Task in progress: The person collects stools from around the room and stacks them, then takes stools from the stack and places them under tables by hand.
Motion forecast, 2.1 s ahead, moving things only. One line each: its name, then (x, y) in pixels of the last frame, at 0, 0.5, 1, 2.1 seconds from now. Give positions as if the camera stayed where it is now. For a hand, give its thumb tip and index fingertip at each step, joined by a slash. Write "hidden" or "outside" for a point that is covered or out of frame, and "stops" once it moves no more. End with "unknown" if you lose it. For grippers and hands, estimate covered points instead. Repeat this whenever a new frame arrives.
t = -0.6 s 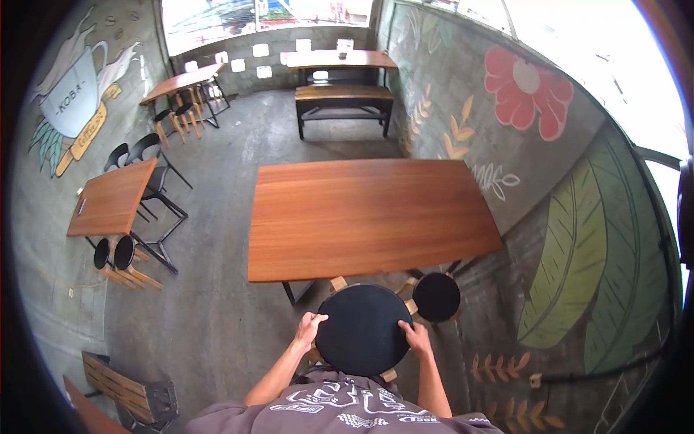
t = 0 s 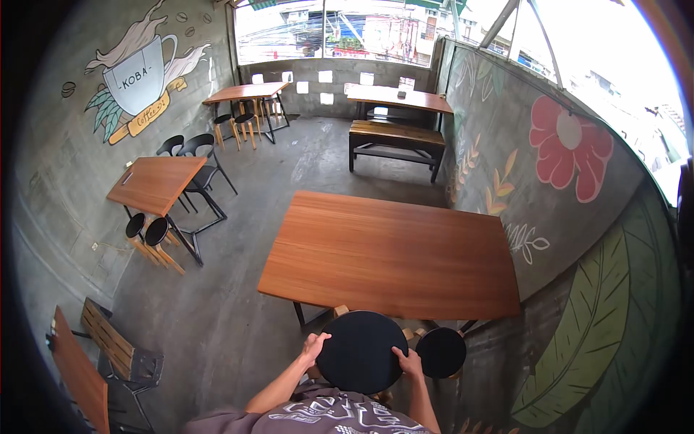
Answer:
right hand: (394, 348)/(401, 352) (401, 347)/(408, 351) (389, 349)/(395, 356) (376, 332)/(384, 336)

